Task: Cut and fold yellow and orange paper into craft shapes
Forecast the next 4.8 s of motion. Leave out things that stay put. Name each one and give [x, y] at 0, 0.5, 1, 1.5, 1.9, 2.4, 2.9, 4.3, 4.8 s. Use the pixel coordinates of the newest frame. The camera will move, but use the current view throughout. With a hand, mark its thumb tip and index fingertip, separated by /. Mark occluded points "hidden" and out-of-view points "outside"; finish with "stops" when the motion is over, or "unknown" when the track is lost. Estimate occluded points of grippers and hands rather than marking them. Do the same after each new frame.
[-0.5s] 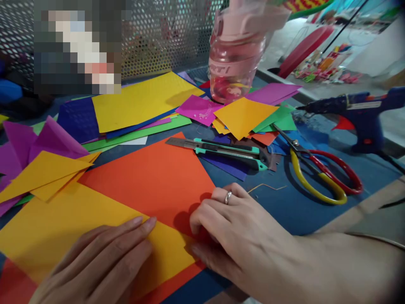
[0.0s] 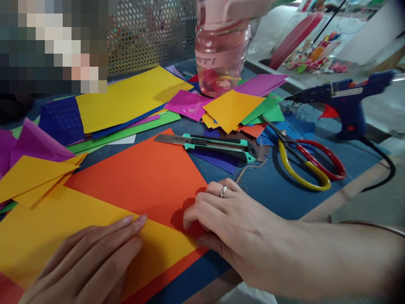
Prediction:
long folded yellow paper strip: [79, 224] [62, 239] [48, 243] [39, 251] [33, 246] [24, 253] [2, 267] [23, 253] [25, 258]
scissors with red and yellow handles: [302, 155] [302, 155] [302, 155] [302, 155] [302, 155] [302, 155] [294, 166] [107, 259] [172, 189]
right hand: [203, 230]/[194, 236] [192, 230]/[188, 235] [143, 252]/[145, 251] [137, 258]/[149, 252] [138, 297]/[147, 266] [144, 269]/[152, 257] [265, 134]/[259, 134] [46, 266]/[108, 252] [121, 186]/[162, 175]

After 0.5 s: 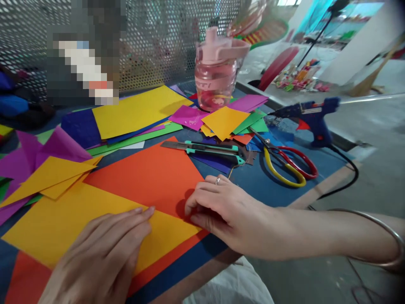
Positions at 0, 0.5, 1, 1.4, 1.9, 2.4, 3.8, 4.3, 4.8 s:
long folded yellow paper strip: [95, 215] [78, 223] [69, 231] [66, 225] [59, 230] [41, 241] [50, 236] [52, 241] [48, 236]
scissors with red and yellow handles: [283, 160] [283, 160] [283, 160] [283, 160] [283, 160] [276, 167] [133, 225] [180, 177] [143, 212]
right hand: [194, 216]/[190, 220] [152, 237]/[154, 235] [147, 241]/[157, 237] [149, 270]/[156, 246] [154, 249]/[160, 240] [251, 141]/[247, 141] [93, 226]/[129, 227] [144, 173]/[170, 171] [108, 209]/[140, 213]

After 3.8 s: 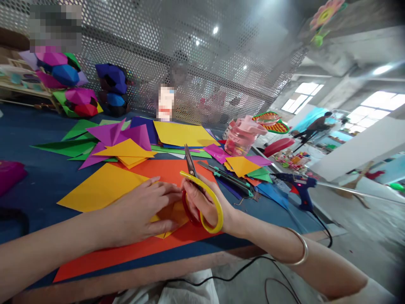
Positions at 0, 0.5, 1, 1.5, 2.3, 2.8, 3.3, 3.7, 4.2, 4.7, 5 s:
scissors with red and yellow handles: [199, 194] [224, 182] [205, 190] [225, 184] [193, 201] [199, 199] [205, 198] [209, 197] [235, 186] [261, 189] [271, 204]
left hand: [175, 223]/[185, 202] [177, 227]/[185, 199] [177, 226]/[183, 202] [177, 225]/[185, 197] [163, 208]/[177, 212] unknown
right hand: [183, 184]/[186, 199] [209, 170]/[212, 178] [190, 180]/[193, 193] [211, 176]/[213, 182] [177, 185]/[176, 203] unknown

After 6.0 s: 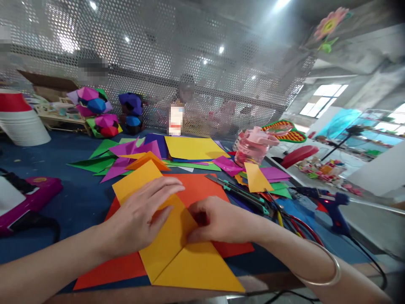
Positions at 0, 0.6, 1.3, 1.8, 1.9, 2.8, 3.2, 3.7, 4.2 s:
long folded yellow paper strip: [170, 230] [190, 161] [172, 146] [176, 152] [173, 149] [152, 133] [155, 136] [157, 138] [165, 146]
left hand: [168, 204]/[185, 191] [169, 175]/[171, 167] [175, 175]/[173, 161] [170, 175]/[171, 161] [168, 172]/[169, 160] [157, 160]/[159, 148] [158, 163]/[161, 153] [160, 164]/[163, 152] [164, 168]/[175, 163]
right hand: [187, 246]/[196, 230] [197, 177]/[192, 175] [190, 191]/[188, 188] [189, 191]/[188, 189] [188, 194]/[188, 191] [189, 194]/[188, 185] [189, 189]/[187, 186] [195, 186]/[198, 175] [193, 191]/[197, 167]

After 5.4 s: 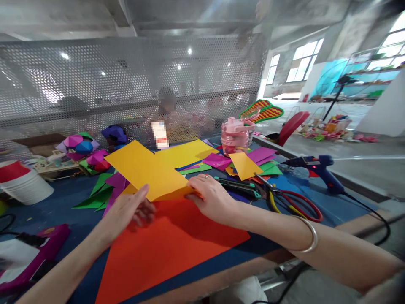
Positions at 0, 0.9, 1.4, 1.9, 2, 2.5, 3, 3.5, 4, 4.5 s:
long folded yellow paper strip: [147, 173] [165, 206] [179, 220] [195, 239] [189, 240] [182, 216] [165, 214] [167, 217] [165, 211] [166, 209]
left hand: [150, 188]/[152, 210] [176, 242]/[178, 235] [171, 244]/[171, 249] unknown
right hand: [190, 195]/[190, 197] [212, 231]/[212, 237] [226, 220]/[217, 212] [230, 208]/[204, 198] [232, 209]/[207, 199] [220, 211]/[205, 206] [203, 229]/[195, 225] [209, 239]/[206, 242] [210, 233]/[214, 245] [207, 225]/[212, 237]

